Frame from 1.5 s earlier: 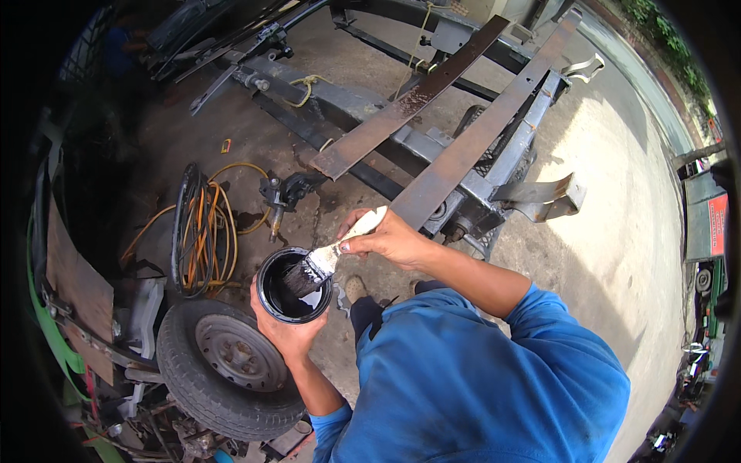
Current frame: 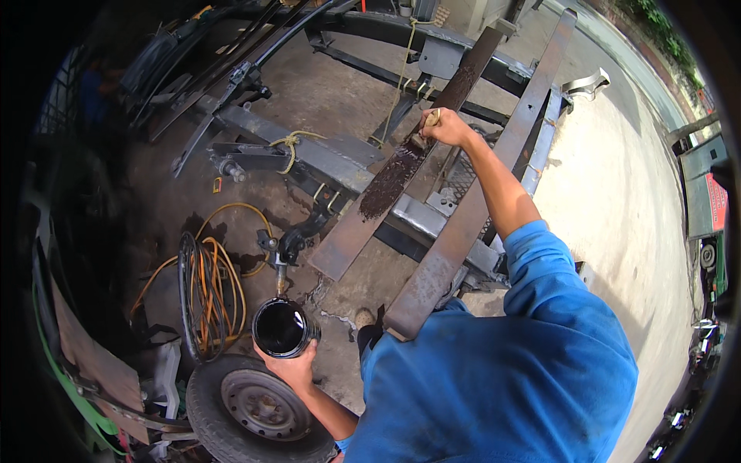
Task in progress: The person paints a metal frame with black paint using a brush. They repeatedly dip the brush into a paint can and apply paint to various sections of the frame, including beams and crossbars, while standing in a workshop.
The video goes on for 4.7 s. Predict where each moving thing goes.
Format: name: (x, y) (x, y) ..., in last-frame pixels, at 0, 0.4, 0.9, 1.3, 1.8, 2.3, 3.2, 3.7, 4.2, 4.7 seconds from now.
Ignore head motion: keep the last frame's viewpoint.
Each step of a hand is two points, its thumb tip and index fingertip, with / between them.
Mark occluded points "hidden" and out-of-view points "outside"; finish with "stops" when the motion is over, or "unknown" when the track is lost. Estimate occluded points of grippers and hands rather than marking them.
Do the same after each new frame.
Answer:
open can of black paint: (284, 329) (285, 324) (301, 337) (296, 343) (298, 336) (296, 334) (304, 334) stops
paintbrush with pale handle: (421, 133) (385, 158) (394, 158) (417, 126) (439, 121) (443, 119) (431, 136) (429, 141) (437, 159) (423, 158)
left hand: (315, 341)/(260, 328) (315, 340)/(260, 325) (333, 346)/(278, 340) (328, 351)/(274, 348) (328, 347)/(275, 342) (327, 344)/(273, 339) (334, 344)/(280, 339) stops
right hand: (421, 132)/(423, 129) (387, 159)/(386, 156) (393, 158)/(392, 153) (416, 132)/(411, 124) (435, 125)/(434, 119) (441, 121)/(442, 118) (429, 135)/(432, 131) (427, 139)/(431, 138) (438, 156)/(440, 151) (426, 151)/(428, 146)

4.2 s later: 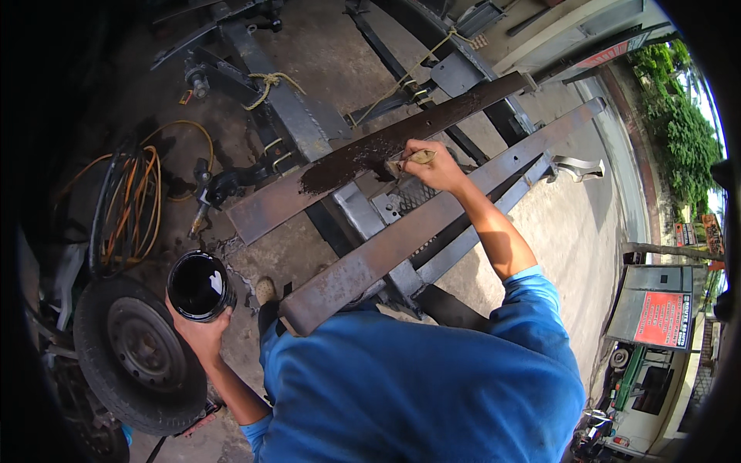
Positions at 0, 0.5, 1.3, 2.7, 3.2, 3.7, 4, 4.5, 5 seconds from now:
open can of black paint: (200, 286) (203, 284) (199, 289) (181, 297) (172, 298) (170, 295) (171, 292) (179, 289) (191, 277)
paintbrush with pale handle: (404, 163) (391, 156) (395, 141) (279, 174) (271, 175) (303, 155) (295, 176) (301, 184) (290, 195)
left hand: (227, 309)/(177, 280) (228, 306)/(179, 280) (226, 310)/(176, 284) (205, 319)/(160, 293) (195, 319)/(153, 290) (192, 318)/(150, 286) (193, 315)/(152, 284) (201, 313)/(157, 277) (211, 304)/(169, 262)
right hand: (407, 161)/(412, 157) (398, 150)/(402, 146) (390, 143)/(397, 138) (281, 174)/(284, 170) (270, 184)/(274, 172) (297, 166)/(302, 155) (294, 174)/(298, 172) (301, 182)/(305, 179) (297, 197)/(299, 192)

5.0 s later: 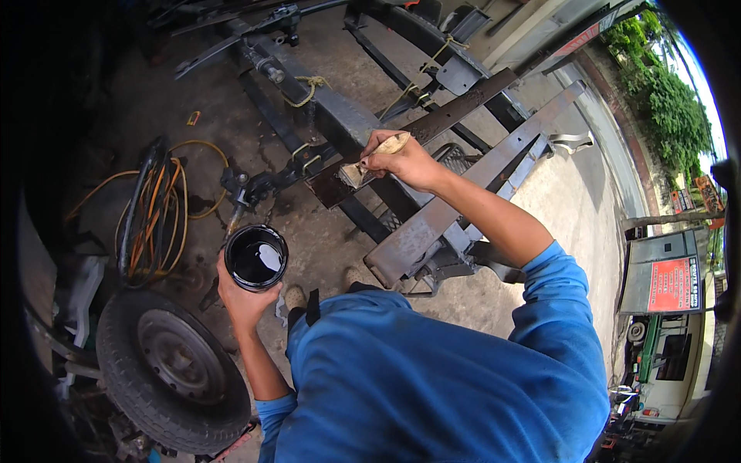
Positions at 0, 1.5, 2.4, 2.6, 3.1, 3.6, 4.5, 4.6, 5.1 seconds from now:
open can of black paint: (256, 257) (276, 266) (271, 268) (269, 268) (266, 270) (268, 273) (259, 262) stops
paintbrush with pale handle: (365, 166) (432, 164) (374, 191) (385, 195) (357, 171) (342, 159) (394, 128) (383, 140) (385, 166)
left hand: (280, 281)/(230, 245) (285, 295)/(249, 248) (283, 298)/(244, 253) (283, 298)/(244, 253) (278, 301)/(243, 254) (277, 303)/(242, 256) (279, 290)/(239, 245) stops
right hand: (371, 166)/(372, 163) (434, 164)/(436, 170) (376, 198)/(381, 200) (387, 200)/(394, 202) (358, 181)/(364, 180) (349, 162)/(362, 161) (378, 143)/(382, 139) (370, 154)/(373, 150) (379, 178)/(384, 171)

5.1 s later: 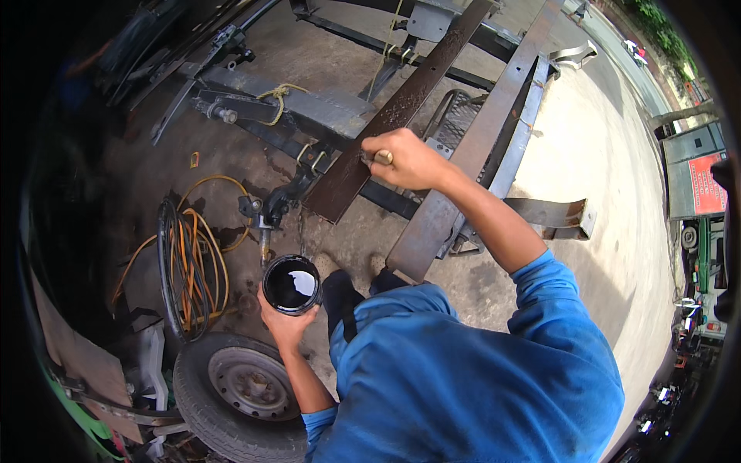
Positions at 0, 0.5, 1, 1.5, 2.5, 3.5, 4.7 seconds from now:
open can of black paint: (291, 285) (277, 256) (271, 247) (266, 233) (252, 202) (245, 221) (298, 341)
paintbrush with pale handle: (375, 159) (390, 156) (263, 252) (259, 222) (247, 207) (495, 178) (444, 231)
left hand: (316, 306)/(265, 277) (298, 281)/(256, 241) (275, 276)/(252, 213) (268, 259)/(249, 199) (253, 230)/(230, 173) (262, 255)/(224, 199) (327, 356)/(275, 333)
right hand: (373, 174)/(377, 165) (386, 168)/(390, 162) (271, 262)/(263, 249) (264, 237)/(259, 221) (259, 227)/(245, 209) (503, 170)/(501, 168) (454, 215)/(452, 215)

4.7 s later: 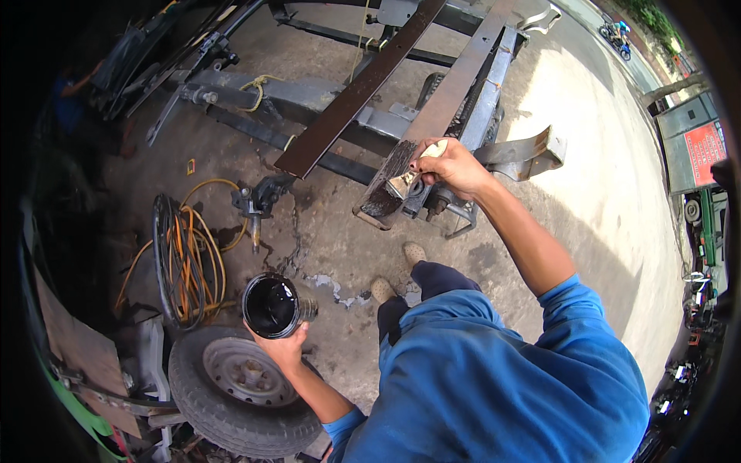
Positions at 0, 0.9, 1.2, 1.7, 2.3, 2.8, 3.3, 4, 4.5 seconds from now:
open can of black paint: (277, 306) (328, 329) (349, 341) (366, 352) (364, 341) (345, 345) (335, 344) (342, 347) (346, 342)
paintbrush with pale handle: (409, 177) (393, 187) (404, 180) (431, 211) (424, 240) (423, 248) (441, 253) (370, 209) (333, 226)
left hand: (306, 320)/(255, 300) (366, 335)/(301, 334) (386, 344)/(322, 347) (403, 349)/(343, 360) (402, 340)/(342, 352) (381, 348)/(326, 348) (368, 349)/(311, 345) (375, 355)/(318, 350) (378, 350)/(317, 347)
right hand: (416, 160)/(415, 160) (402, 171)/(407, 176) (414, 177)/(419, 181) (418, 201)/(423, 204) (431, 251)/(438, 247) (432, 258)/(440, 255) (436, 253)/(445, 252) (373, 212)/(378, 194) (321, 234)/(320, 210)

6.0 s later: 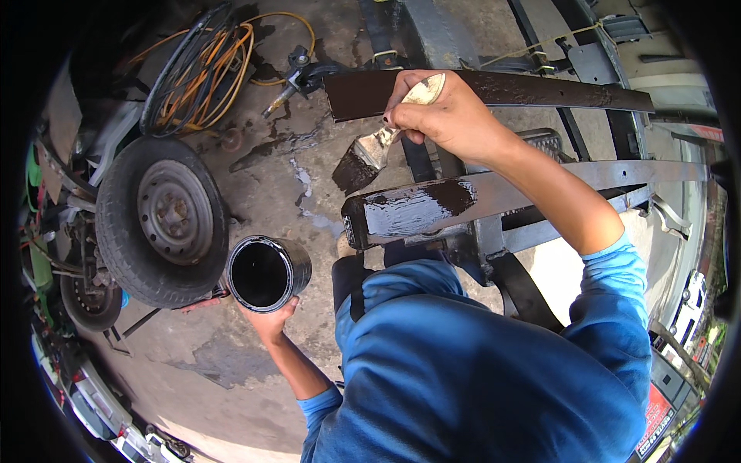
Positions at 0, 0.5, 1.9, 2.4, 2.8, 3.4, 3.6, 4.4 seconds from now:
open can of black paint: (266, 273) (277, 260) (275, 257) (272, 255) (275, 251) (280, 244) (277, 252) (277, 243)
paintbrush with pale handle: (386, 135) (467, 175) (480, 132) (457, 161) (479, 187) (500, 178) (535, 175) (527, 180)
left hand: (293, 298)/(249, 269) (302, 287)/(254, 252) (299, 283)/(260, 248) (296, 282)/(257, 247) (297, 280)/(260, 246) (299, 273)/(261, 237) (299, 278)/(261, 245) (296, 273)/(255, 235)
right hand: (385, 129)/(393, 133) (451, 167)/(460, 167) (464, 124)/(473, 126) (479, 173)/(478, 163) (499, 198)/(503, 187) (519, 176)/(522, 180) (532, 166)/(535, 170) (527, 182)/(532, 176)

